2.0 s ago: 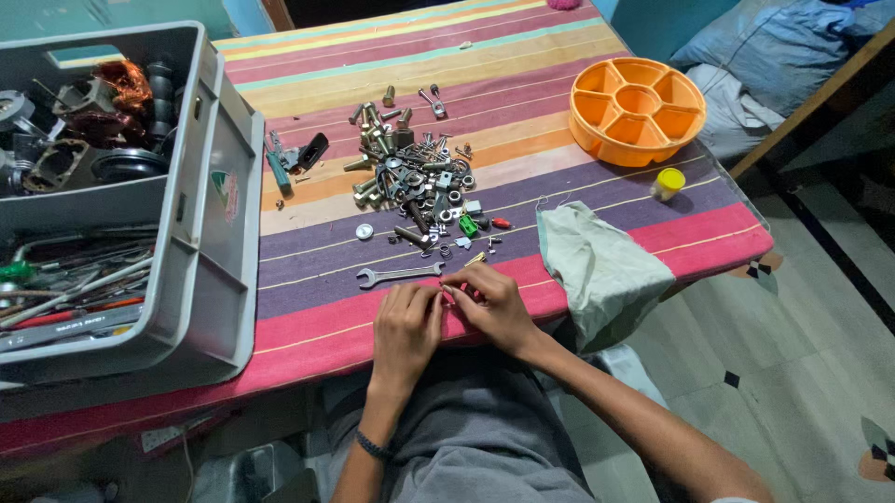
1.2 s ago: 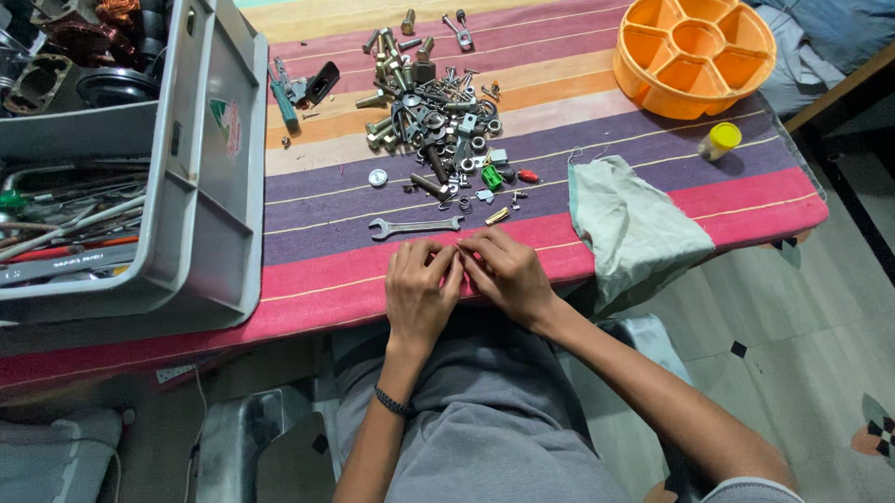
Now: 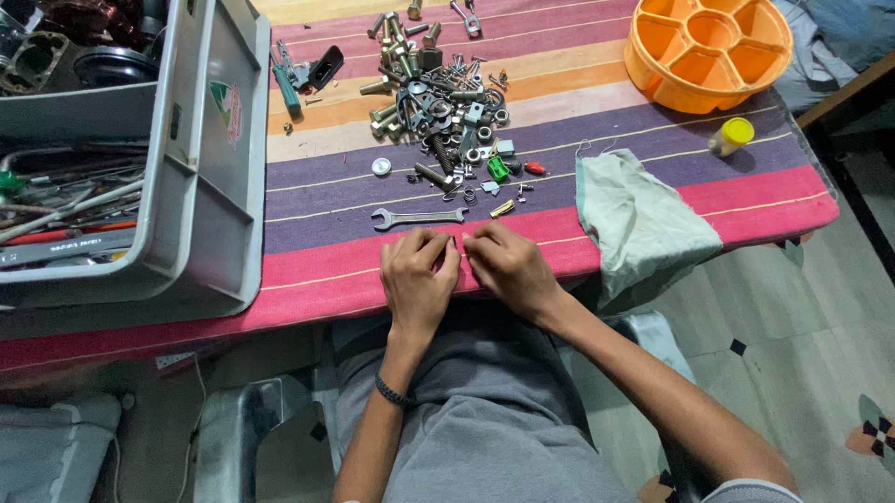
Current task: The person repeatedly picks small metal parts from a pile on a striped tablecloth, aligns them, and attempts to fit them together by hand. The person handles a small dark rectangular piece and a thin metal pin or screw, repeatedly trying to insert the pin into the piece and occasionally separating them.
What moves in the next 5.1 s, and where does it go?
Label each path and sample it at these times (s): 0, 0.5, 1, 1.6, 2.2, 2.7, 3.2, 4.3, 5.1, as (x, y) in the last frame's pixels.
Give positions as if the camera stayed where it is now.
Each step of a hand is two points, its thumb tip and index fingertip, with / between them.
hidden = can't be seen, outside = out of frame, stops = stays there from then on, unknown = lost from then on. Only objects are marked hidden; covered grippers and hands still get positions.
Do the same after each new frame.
small dark rectangular piece: hidden hidden hidden hidden hidden (458, 247) (444, 245) (456, 216) (459, 225)
left hand: (453, 243)/(449, 242) (458, 246)/(451, 242) (458, 248)/(449, 240) (457, 248)/(450, 244) (453, 246)/(452, 229) (461, 262)/(458, 237) (442, 242)/(444, 232) (460, 232)/(459, 210) (444, 226)/(448, 215)
right hand: (469, 256)/(468, 242) (465, 253)/(464, 236) (466, 250)/(465, 233) (464, 250)/(464, 237) (468, 249)/(467, 238) (475, 239)/(473, 230) (473, 238)/(471, 228) (473, 234)/(474, 225) (479, 230)/(477, 221)

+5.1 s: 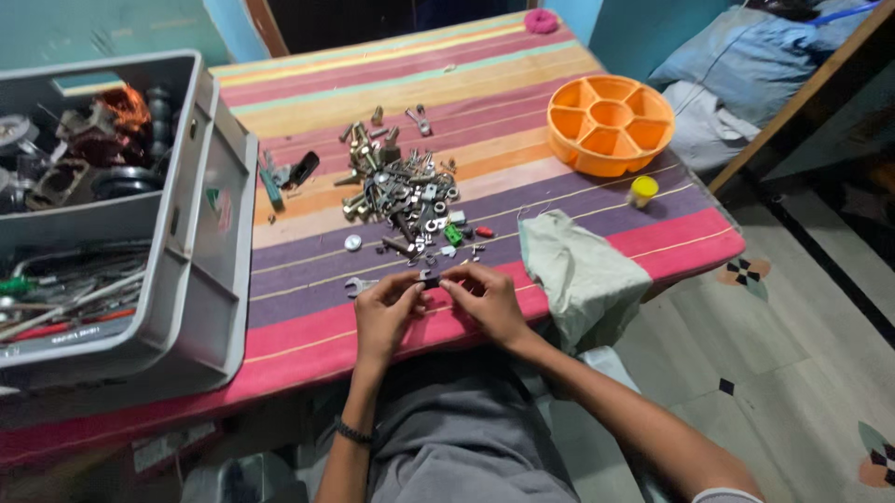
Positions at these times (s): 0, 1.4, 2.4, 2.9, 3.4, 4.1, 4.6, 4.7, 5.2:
left hand: (417, 284)/(420, 274) (433, 290)/(428, 284) stops

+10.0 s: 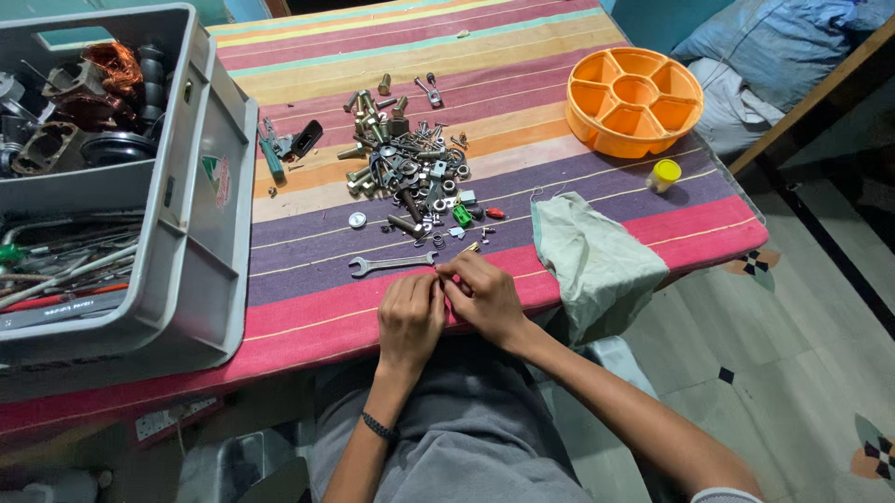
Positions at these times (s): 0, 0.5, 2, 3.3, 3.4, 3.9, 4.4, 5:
left hand: (437, 286)/(433, 278) (438, 287)/(433, 279) (418, 278)/(420, 257) (429, 279)/(427, 266) (430, 278)/(428, 266) (440, 284)/(437, 263) (435, 285)/(434, 264) (433, 286)/(429, 255)

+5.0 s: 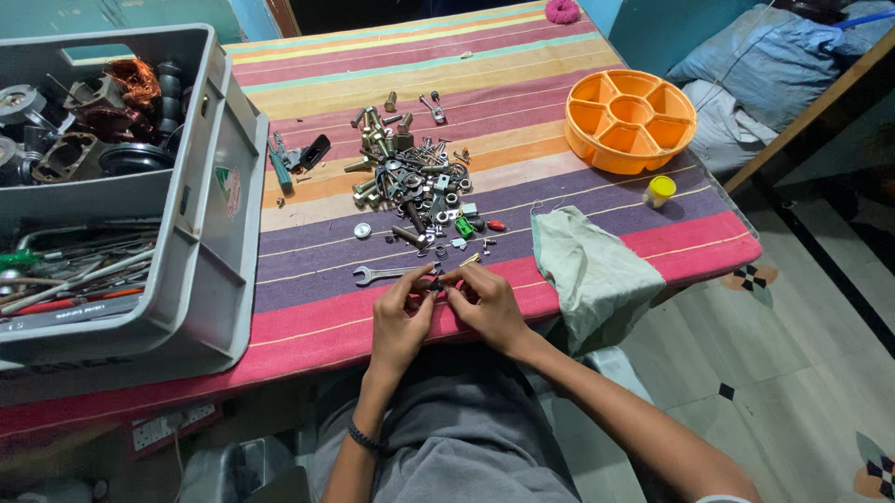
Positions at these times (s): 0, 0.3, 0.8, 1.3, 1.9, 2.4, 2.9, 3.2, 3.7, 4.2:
left hand: (434, 294)/(430, 264) (436, 294)/(435, 271) (434, 292)/(433, 272) (421, 285)/(417, 263) (426, 287)/(424, 264) (433, 294)/(434, 270) (421, 293)/(419, 273) (428, 306)/(422, 285) stops
right hand: (449, 291)/(447, 279) (447, 290)/(446, 278) (445, 290)/(446, 276) (474, 262)/(468, 250) (480, 276)/(466, 258) (459, 285)/(452, 265) (478, 268)/(476, 260) (481, 276)/(483, 267) (474, 273)/(474, 266) (470, 272)/(473, 265)

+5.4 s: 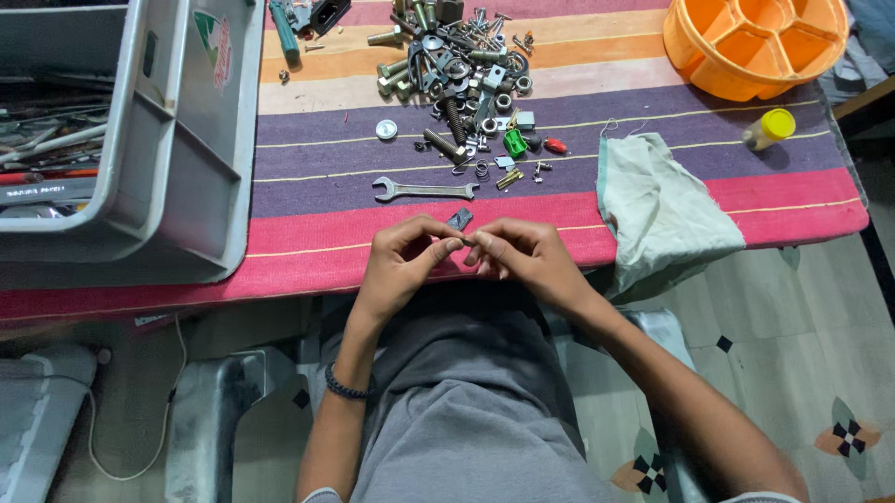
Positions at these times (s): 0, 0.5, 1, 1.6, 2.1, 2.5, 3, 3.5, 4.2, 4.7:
tiny silver metal clip: (466, 242) (469, 244) (491, 211) (473, 217) (467, 220) (466, 220) (465, 222) (466, 227) (466, 233) (465, 217)
left hand: (454, 243)/(457, 237) (452, 248)/(465, 237) (461, 231)/(458, 210) (467, 237)/(463, 216) (467, 239)/(463, 217) (464, 235)/(456, 227) stops
right hand: (486, 239)/(468, 242) (486, 250)/(477, 249) (498, 219)/(496, 216) (481, 217)/(483, 210) (475, 219)/(477, 215) (475, 214)/(475, 207) (476, 217)/(474, 213) (479, 226)/(475, 222) (477, 237)/(478, 238) (473, 214)/(473, 214)

